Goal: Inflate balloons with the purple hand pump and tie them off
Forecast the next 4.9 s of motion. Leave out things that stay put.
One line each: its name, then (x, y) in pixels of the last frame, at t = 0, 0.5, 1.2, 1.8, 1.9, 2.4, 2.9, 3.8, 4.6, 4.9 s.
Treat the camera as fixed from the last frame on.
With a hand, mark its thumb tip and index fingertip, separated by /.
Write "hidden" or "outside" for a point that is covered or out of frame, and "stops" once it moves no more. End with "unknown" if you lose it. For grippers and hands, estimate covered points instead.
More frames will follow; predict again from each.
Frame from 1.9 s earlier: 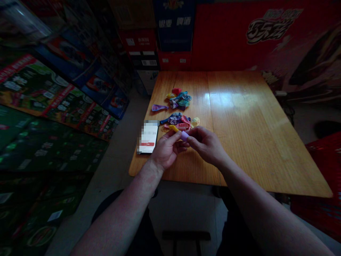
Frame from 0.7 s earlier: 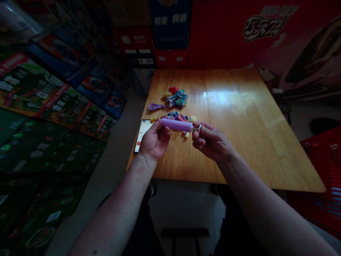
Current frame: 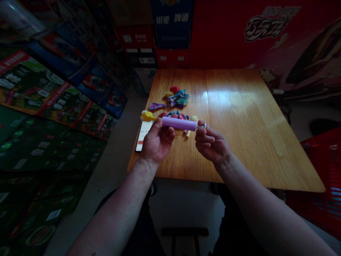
yellow balloon: (148, 116) (149, 121) (141, 123) (137, 118) (143, 123) (139, 117) (136, 124) (137, 120) (136, 117) (140, 121)
left hand: (160, 116)/(166, 111) (157, 114)/(165, 113) (161, 117)/(168, 116) (161, 118)/(167, 115) (163, 119)/(169, 116) (157, 115)/(164, 115) (162, 121)/(168, 117) (161, 120)/(168, 116) (161, 119)/(169, 116) (159, 119)/(167, 118)

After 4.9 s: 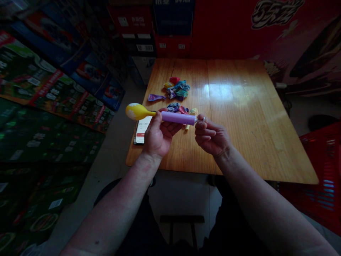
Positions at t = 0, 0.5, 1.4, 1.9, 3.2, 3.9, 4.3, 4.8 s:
purple hand pump: (178, 118) (180, 118) (180, 118) (168, 114) (179, 119) stops
yellow balloon: (137, 112) (138, 111) (137, 112) (125, 108) (133, 110) (135, 112) stops
left hand: (158, 110)/(166, 109) (161, 110)/(170, 108) (160, 112)/(168, 110) (146, 105)/(156, 105) (159, 111)/(167, 110) (155, 108)/(164, 106) (161, 110)/(169, 108) (164, 111)/(170, 111)
right hand: (200, 120)/(201, 117) (201, 119)/(201, 118) (201, 119)/(204, 118) (207, 114)/(208, 115) (200, 119)/(202, 118) (207, 115)/(207, 117) (203, 117)/(204, 116) (203, 119)/(202, 117)

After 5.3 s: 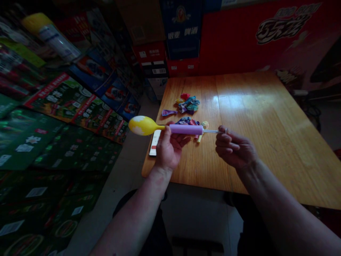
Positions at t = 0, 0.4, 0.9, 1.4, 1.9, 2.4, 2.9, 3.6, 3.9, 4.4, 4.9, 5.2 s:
purple hand pump: (186, 129) (194, 134) (192, 134) (192, 133) (194, 134) (189, 133) (193, 134) (193, 134) (192, 134) (193, 135) (187, 132) (192, 137)
yellow balloon: (143, 126) (161, 131) (155, 133) (149, 130) (148, 130) (150, 129) (149, 129) (149, 129) (151, 128) (152, 132) (152, 133) (158, 135)
left hand: (169, 126)/(175, 124) (176, 127)/(181, 121) (173, 127)/(180, 125) (175, 129)/(182, 128) (173, 128)/(180, 125) (169, 126)/(177, 124) (176, 129)/(182, 127) (175, 128)/(182, 126) (175, 128)/(183, 126) (175, 129)/(183, 127) (169, 126)/(177, 125) (174, 130)/(183, 129)
right hand: (225, 132)/(225, 130) (217, 135)/(216, 133) (216, 133)/(217, 131) (215, 135)/(214, 134) (222, 133)/(226, 132) (221, 132)/(222, 132) (215, 134)/(215, 134) (215, 135)/(215, 133) (215, 132)/(215, 132) (215, 133)/(216, 133) (218, 132)/(218, 132) (215, 135)/(214, 136)

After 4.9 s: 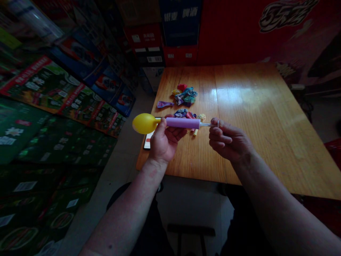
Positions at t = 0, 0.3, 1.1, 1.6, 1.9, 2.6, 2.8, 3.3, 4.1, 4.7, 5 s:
purple hand pump: (183, 123) (187, 128) (189, 126) (187, 125) (186, 125) (180, 122) (189, 126) (186, 125) stops
yellow balloon: (144, 124) (152, 126) (149, 124) (146, 121) (146, 122) (138, 120) (144, 125) (141, 121) (142, 122) (143, 123) (144, 120)
left hand: (163, 117)/(172, 115) (169, 121)/(178, 120) (169, 118)/(178, 117) (169, 118)/(178, 117) (165, 118)/(175, 116) (160, 115)/(171, 113) (170, 119)/(179, 118) (167, 118)/(176, 117) stops
right hand: (215, 123)/(215, 123) (212, 126)/(211, 127) (214, 125)/(213, 125) (211, 124)/(212, 125) (211, 126)/(211, 127) (218, 123)/(219, 123) (213, 127)/(213, 126) (209, 124)/(209, 125) stops

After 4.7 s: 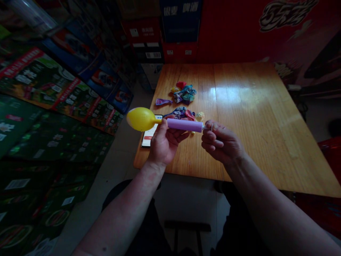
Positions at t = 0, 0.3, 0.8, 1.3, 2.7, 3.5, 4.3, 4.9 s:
yellow balloon: (141, 119) (143, 117) (144, 118) (147, 121) (150, 121) (148, 122) (140, 114) (140, 115)

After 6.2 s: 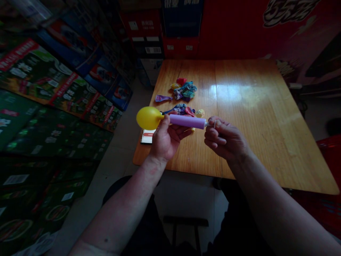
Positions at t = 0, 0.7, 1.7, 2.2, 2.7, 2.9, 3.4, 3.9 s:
purple hand pump: (187, 121) (183, 121) (185, 121) (184, 120) (184, 120) (173, 114) (185, 121) (185, 120)
yellow balloon: (149, 118) (140, 115) (144, 118) (142, 115) (139, 114) (129, 113) (149, 117) (142, 115)
left hand: (167, 114)/(178, 112) (160, 111)/(171, 108) (163, 111)/(173, 110) (164, 112)/(174, 111) (163, 110)/(173, 109) (154, 108)/(165, 105) (164, 110)/(175, 109) (166, 112)/(177, 111)

